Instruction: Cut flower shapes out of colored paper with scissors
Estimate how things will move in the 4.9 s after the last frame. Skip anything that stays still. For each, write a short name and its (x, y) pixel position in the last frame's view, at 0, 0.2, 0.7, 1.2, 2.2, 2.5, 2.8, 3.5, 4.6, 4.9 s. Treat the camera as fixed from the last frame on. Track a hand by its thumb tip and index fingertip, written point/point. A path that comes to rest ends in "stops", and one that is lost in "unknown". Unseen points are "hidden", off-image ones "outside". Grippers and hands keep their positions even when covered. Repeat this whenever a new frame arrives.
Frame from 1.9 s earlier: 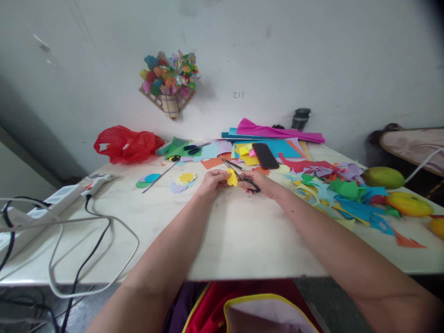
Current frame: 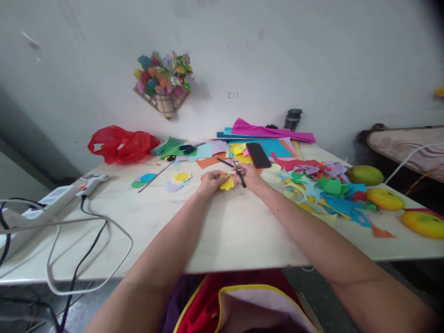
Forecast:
yellow paper flower: (228, 183) (229, 182) (224, 174) (226, 173) (227, 179) (224, 177) (219, 172) stops
black-handled scissors: (237, 170) (236, 169) (236, 167) (242, 168) (238, 169) (237, 168) (234, 169) (228, 174) stops
left hand: (232, 176)/(228, 178) (233, 177)/(228, 178) (227, 174)/(222, 175) (230, 174)/(227, 175) (231, 180)/(228, 179) (228, 177)/(226, 176) (223, 172)/(221, 172) (216, 169)/(215, 168) stops
right hand: (232, 180)/(233, 171) (232, 179)/(233, 170) (232, 172)/(234, 165) (231, 161)/(237, 161) (233, 176)/(233, 167) (230, 174)/(233, 166) (226, 173)/(230, 173) (223, 178)/(227, 182) stops

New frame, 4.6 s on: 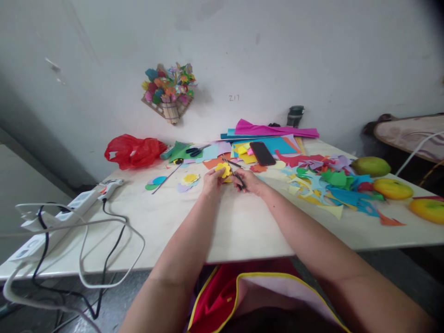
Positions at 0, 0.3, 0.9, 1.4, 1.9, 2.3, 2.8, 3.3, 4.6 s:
black-handled scissors: (234, 174) (234, 174) (234, 173) (242, 166) (241, 166) (240, 165) (237, 171) stops
left hand: (226, 168)/(223, 168) (226, 168)/(223, 168) (225, 168)/(223, 168) (233, 174)/(230, 174) (233, 173)/(229, 175) (231, 171)/(228, 171) (226, 166)/(224, 168) stops
right hand: (227, 178)/(231, 180) (228, 178)/(231, 180) (227, 179)/(232, 179) (234, 173)/(238, 167) (234, 173)/(238, 167) (231, 174)/(236, 168) (230, 176)/(235, 177) stops

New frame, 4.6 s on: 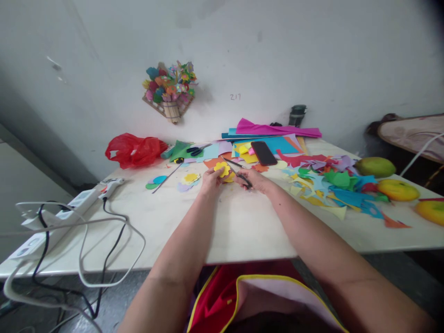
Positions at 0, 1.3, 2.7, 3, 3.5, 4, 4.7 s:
yellow paper flower: (222, 170) (221, 170) (235, 171) (238, 174) (236, 173) (229, 170) (227, 170)
black-handled scissors: (237, 174) (237, 173) (251, 163) (247, 165) (245, 165) (241, 166) (238, 171)
left hand: (226, 167)/(223, 167) (226, 167)/(224, 168) (233, 171)/(232, 174) (237, 173)/(235, 176) (234, 169)/(234, 173) (232, 169)/(231, 171) (229, 168)/(225, 170)
right hand: (232, 179)/(237, 180) (232, 177)/(238, 180) (242, 167)/(247, 161) (241, 172)/(243, 165) (238, 172)/(242, 164) (235, 173)/(238, 169) (232, 181)/(238, 178)

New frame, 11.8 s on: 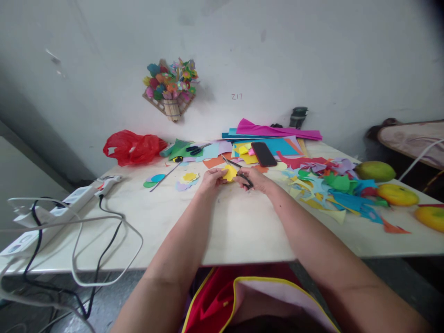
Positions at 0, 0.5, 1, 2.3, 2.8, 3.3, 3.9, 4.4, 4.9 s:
black-handled scissors: (238, 173) (237, 173) (236, 173) (242, 167) (243, 166) stops
right hand: (230, 181)/(237, 179) (231, 182)/(236, 180) (230, 182)/(237, 180) (237, 176)/(239, 168) (236, 174)/(239, 166) (239, 166)/(246, 163) (237, 172)/(242, 166) stops

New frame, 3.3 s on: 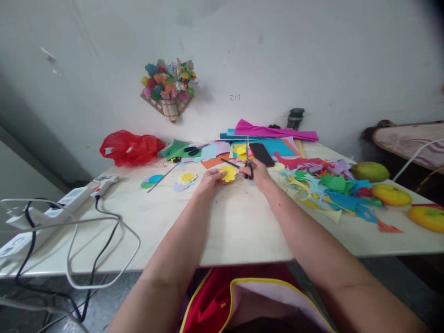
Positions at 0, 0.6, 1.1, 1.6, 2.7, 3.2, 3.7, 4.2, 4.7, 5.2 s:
yellow paper flower: (229, 173) (231, 175) (231, 176) (231, 176) (229, 174) (230, 175) (229, 176) (224, 171) stops
black-handled scissors: (246, 166) (244, 167) (244, 167) (244, 167) (243, 167) (243, 167) (242, 167) (240, 167) (235, 172) (232, 173)
right hand: (237, 167)/(244, 163) (235, 172)/(239, 167) (236, 173)/(239, 165) (236, 173)/(239, 166) (235, 171)/(240, 165) (234, 171)/(239, 166) (232, 172)/(238, 165) (232, 171)/(237, 171) (228, 178)/(233, 179) (225, 177)/(231, 179)

